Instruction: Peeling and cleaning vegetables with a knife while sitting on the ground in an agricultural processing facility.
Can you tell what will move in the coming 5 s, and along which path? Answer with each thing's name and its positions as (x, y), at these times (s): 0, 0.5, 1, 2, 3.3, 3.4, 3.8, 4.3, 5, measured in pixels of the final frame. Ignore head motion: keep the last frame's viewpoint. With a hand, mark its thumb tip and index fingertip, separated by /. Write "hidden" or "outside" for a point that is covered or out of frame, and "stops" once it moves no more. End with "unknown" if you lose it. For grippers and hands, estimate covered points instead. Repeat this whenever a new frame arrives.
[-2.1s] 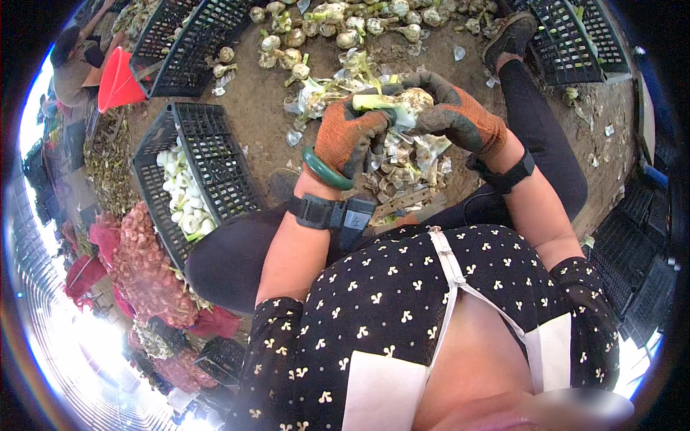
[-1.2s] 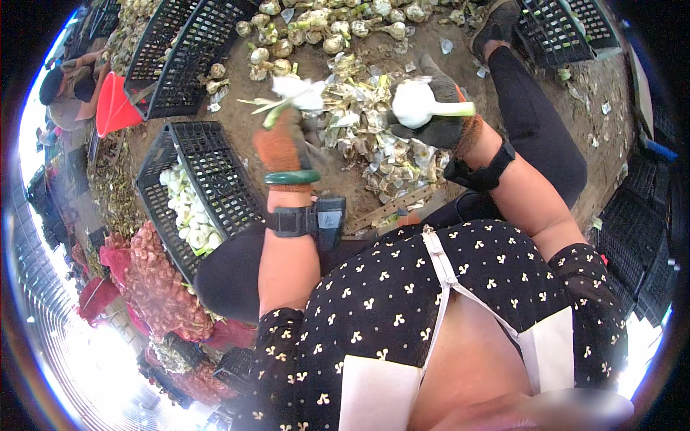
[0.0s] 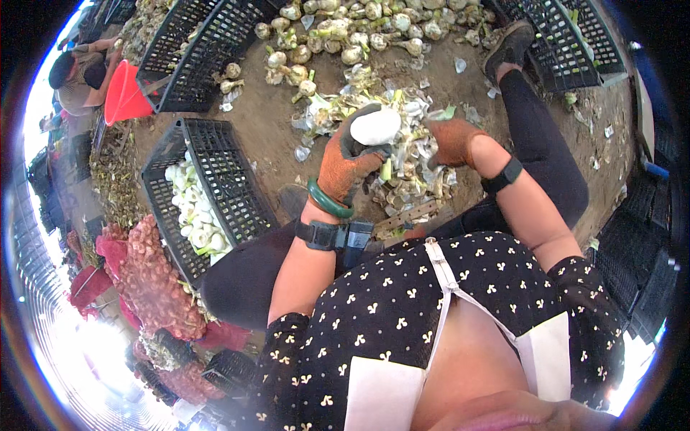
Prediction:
small metal knife: hidden hidden (361, 202) hidden hidden hidden hidden (283, 174) (335, 143)
garlic bulb with stalk: (375, 126) outside hidden hidden hidden hidden hidden hidden hidden
garlic bulb with stalk: (414, 46) (414, 46) (410, 59) (414, 128) (410, 121) (409, 127) (399, 142) (199, 168) hidden
left hand: (388, 154)/(382, 113) (371, 145)/(359, 137) (360, 170)/(365, 162) (392, 137)/(397, 133) (380, 134)/(374, 115) (386, 140)/(384, 119) (379, 127)/(364, 112) (253, 159)/(250, 148) (330, 155)/(334, 147)
right hand: (433, 157)/(429, 127) outside (416, 66)/(420, 47) (416, 147)/(407, 106) (412, 131)/(399, 120) (410, 136)/(398, 123) (408, 135)/(392, 129) (407, 145)/(399, 127) (363, 75)/(369, 51)

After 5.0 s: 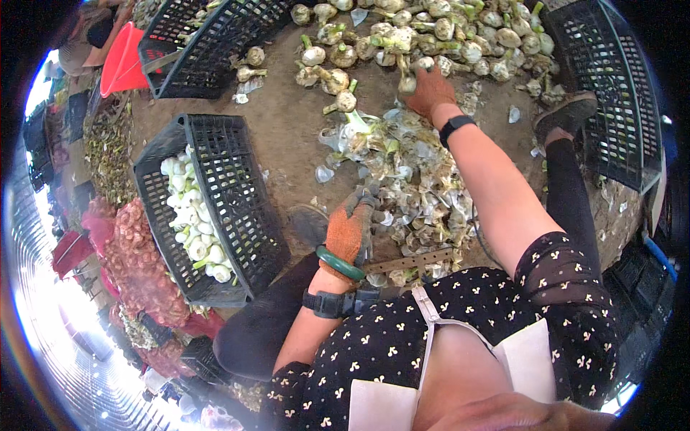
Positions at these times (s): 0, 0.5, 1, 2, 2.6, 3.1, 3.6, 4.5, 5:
small metal knife: (386, 212) (421, 190) hidden hidden hidden hidden hidden (387, 204) (375, 203)
garlic bulb with stalk: (424, 67) (460, 188) (484, 235) (479, 212) (500, 230) (516, 190) (499, 192) hidden hidden
garlic bulb with thick stalk: hidden hidden (415, 62) (415, 62) (415, 62) (415, 62) (415, 62) (415, 62) (419, 80)
left hand: (366, 202)/(370, 189) (426, 202)/(421, 183) (453, 214)/(446, 199) (467, 226)/(472, 211) (367, 162)/(355, 138) (455, 243)/(461, 223) (470, 217)/(455, 193) (399, 211)/(388, 189) (385, 210)/(375, 193)
right hand: (408, 96)/(421, 69) (456, 199)/(461, 149) (478, 237)/(486, 200) (484, 211)/(476, 181) (516, 184)/(480, 181) (528, 174)/(495, 154) (516, 178)/(480, 157) (445, 53)/(440, 44) (435, 98)/(422, 75)

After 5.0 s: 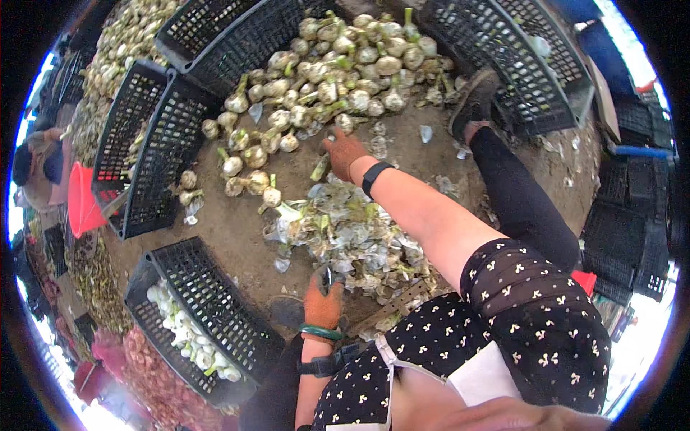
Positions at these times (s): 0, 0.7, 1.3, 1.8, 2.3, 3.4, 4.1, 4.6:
small metal knife: (329, 277) (386, 251) hidden hidden hidden hidden (351, 280) hidden
garlic bulb with thick stalk: (330, 149) (410, 244) (404, 258) (405, 241) (399, 243) (370, 258) hidden hidden
left hand: (338, 281)/(326, 269) (387, 268)/(387, 246) (376, 276)/(358, 245) (377, 265)/(369, 255) (321, 258)/(306, 243) (364, 292)/(368, 254) (353, 270)/(342, 259) (360, 275)/(355, 263)
right hand: (349, 158)/(331, 142) (413, 256)/(404, 220) (413, 279)/(399, 235) (420, 221)/(392, 254) (400, 256)/(389, 230) (404, 219)/(398, 191) (447, 89)/(427, 77) (381, 164)/(373, 141)

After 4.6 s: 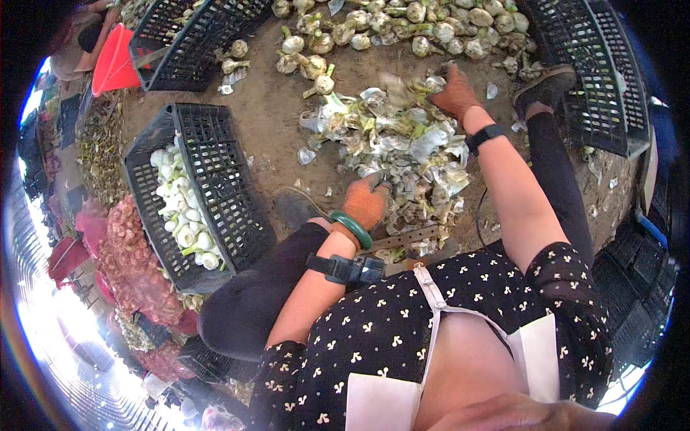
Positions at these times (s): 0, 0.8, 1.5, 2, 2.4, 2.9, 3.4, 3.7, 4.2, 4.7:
small metal knife: hidden hidden hidden hidden hidden hidden hidden (350, 210) (336, 200) (383, 225)
garlic bulb with stalk: (433, 85) (458, 160) (443, 172) (452, 174) (441, 173) (430, 222) (417, 173) (285, 159) hidden hidden
left hand: (385, 187)/(382, 175) (430, 183)/(438, 180) (415, 177)/(411, 159) (381, 152)/(375, 145) (369, 154)/(352, 137) (417, 179)/(409, 157) (416, 192)/(416, 165) (320, 183)/(324, 177) (311, 175)/(318, 167) (359, 206)/(364, 199)
right hand: (436, 96)/(435, 73) (451, 164)/(465, 128) (470, 137)/(419, 167) (446, 165)/(435, 158) (463, 153)/(432, 157) (441, 215)/(424, 192) (451, 147)/(441, 130) (429, 186)/(422, 162) (424, 62)/(424, 52) (444, 60)/(433, 64)

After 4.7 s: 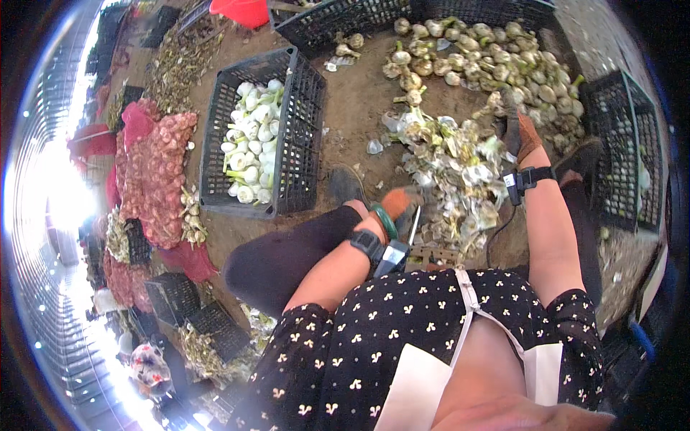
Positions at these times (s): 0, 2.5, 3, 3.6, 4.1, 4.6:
small metal knife: (415, 223) hidden (439, 168) (400, 159) (396, 164) hidden
garlic bulb with stalk: (502, 105) (501, 156) (505, 160) (486, 158) (481, 167) (472, 175)
left hand: (402, 199)/(408, 195) (482, 168)/(479, 154) (429, 110)/(431, 107) (460, 164)/(465, 146) (460, 176)/(466, 152) (461, 165)/(452, 136)
right hand: (504, 103)/(496, 106) (491, 164)/(490, 148) (523, 132)/(503, 137) (479, 170)/(478, 141) (472, 184)/(474, 148) (468, 178)/(465, 167)

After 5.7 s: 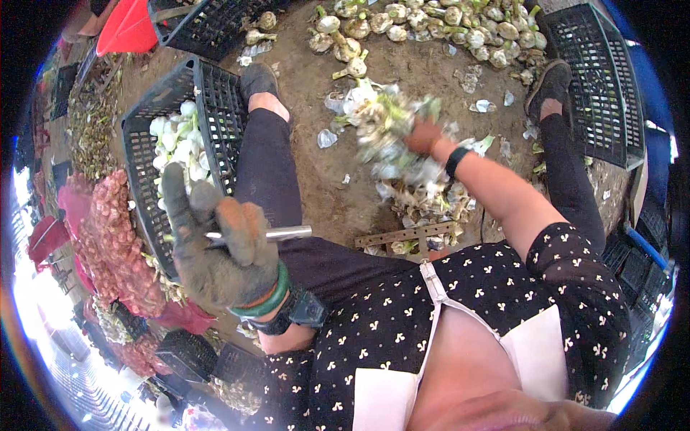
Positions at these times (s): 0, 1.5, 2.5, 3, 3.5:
small metal knife: (270, 234) (436, 170) (431, 171) hidden hidden
garlic bulb with short stalk: hidden (485, 160) (456, 174) (458, 160) (458, 163)
left hand: (185, 236)/(175, 170) (436, 178)/(441, 165) (429, 178)/(432, 172) (432, 171)/(423, 158) (403, 153)/(392, 141)
right hand: (403, 140)/(414, 120) (481, 184)/(493, 135) (456, 194)/(453, 154) (465, 159)/(445, 159) (481, 141)/(448, 142)

